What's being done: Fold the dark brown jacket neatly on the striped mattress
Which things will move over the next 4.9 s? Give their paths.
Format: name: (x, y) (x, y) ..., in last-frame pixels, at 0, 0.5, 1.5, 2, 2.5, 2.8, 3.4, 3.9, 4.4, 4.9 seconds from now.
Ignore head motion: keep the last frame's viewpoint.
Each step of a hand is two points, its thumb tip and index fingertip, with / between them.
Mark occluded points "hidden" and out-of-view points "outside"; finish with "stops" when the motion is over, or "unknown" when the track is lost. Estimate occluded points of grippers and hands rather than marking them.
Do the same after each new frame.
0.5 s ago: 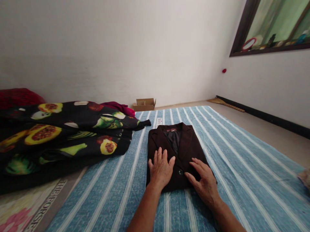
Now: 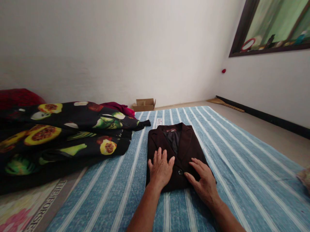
left hand: (173, 158)/(165, 151) (172, 158)/(165, 151) (187, 152)/(179, 144) (185, 153)/(178, 146) (182, 155)/(178, 146) (183, 154)/(178, 146) (179, 152)/(176, 144) (175, 150)/(166, 144) stops
right hand: (186, 174)/(189, 163) (186, 174)/(189, 163) (186, 174)/(188, 163) (186, 175)/(188, 164) (179, 144)/(177, 143) (179, 145)/(176, 144) (180, 143)/(176, 144) (180, 145)/(176, 145) stops

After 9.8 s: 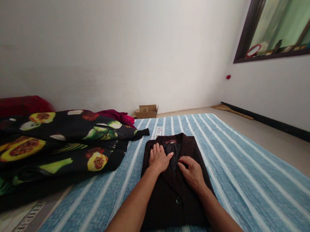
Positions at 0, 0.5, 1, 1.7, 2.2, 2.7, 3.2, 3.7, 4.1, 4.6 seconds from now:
dark brown jacket: (175, 177) (175, 177) (175, 177) (175, 177) (175, 177) (175, 177) (169, 173) (165, 173) (164, 170) (165, 169)
left hand: (172, 152)/(161, 146) (172, 154)/(162, 147) (172, 154)/(164, 148) (147, 151)/(150, 150) (150, 151)/(153, 145) (153, 146)/(150, 142) (151, 145)/(151, 145) (150, 144)/(150, 145) stops
right hand: (180, 164)/(177, 162) (180, 164)/(177, 162) (180, 164)/(178, 163) (180, 165)/(178, 163) (180, 165)/(178, 164) (180, 166)/(179, 165) (181, 169)/(181, 166) (173, 163)/(174, 160) (156, 141)/(159, 145) (157, 143)/(163, 143)

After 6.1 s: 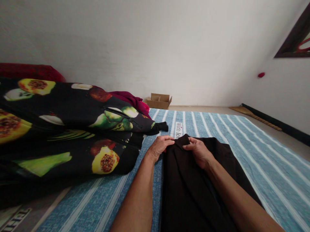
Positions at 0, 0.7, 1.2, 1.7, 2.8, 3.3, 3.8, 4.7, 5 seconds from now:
left hand: (175, 144)/(177, 142) (177, 142)/(176, 144) (177, 141)/(175, 144) (177, 141)/(174, 145) (172, 141)/(172, 139) (170, 141)/(170, 139) (171, 141)/(165, 144) stops
right hand: (183, 148)/(184, 142) (182, 144)/(185, 141) (182, 146)/(186, 142) (182, 146)/(186, 143) (182, 141)/(183, 137) (182, 138)/(185, 139) (230, 150)/(232, 156) (228, 151)/(234, 156) (228, 153)/(233, 157)

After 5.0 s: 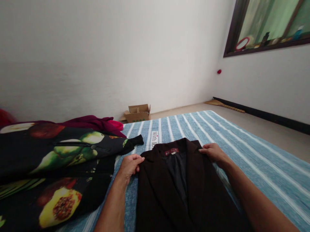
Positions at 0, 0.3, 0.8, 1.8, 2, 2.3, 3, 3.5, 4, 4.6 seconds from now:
left hand: (146, 157)/(142, 162) (145, 158)/(142, 162) (145, 157)/(138, 163) (145, 157)/(140, 158) (146, 157)/(141, 158) (146, 157)/(141, 158) (146, 161)/(140, 172) (147, 178)/(144, 184) (153, 190)/(153, 186) (156, 191)/(152, 171)
right hand: (199, 151)/(203, 154) (199, 151)/(203, 155) (198, 151)/(207, 157) (198, 152)/(207, 157) (198, 152)/(206, 157) (198, 152)/(206, 158) (199, 151)/(206, 161) (209, 173)/(215, 184) (221, 196)/(211, 182) (225, 207)/(208, 178)

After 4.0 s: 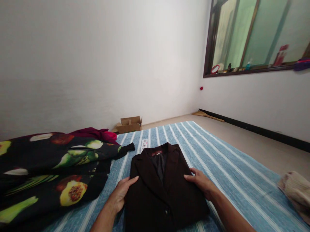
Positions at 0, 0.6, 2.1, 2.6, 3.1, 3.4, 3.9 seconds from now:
dark brown jacket: (164, 188) (163, 184) (192, 133) stops
left hand: (141, 178)/(141, 178) (143, 177)/(141, 168) (180, 132)/(177, 131) (185, 137)/(183, 136) (185, 138)/(183, 138) (187, 138)/(183, 141) (187, 142)/(188, 150)
right hand: (184, 176)/(182, 172) (185, 182)/(179, 168) (205, 131)/(204, 130) (207, 131)/(209, 132) (207, 132)/(211, 135) (202, 131)/(204, 131) (200, 134)/(201, 135)

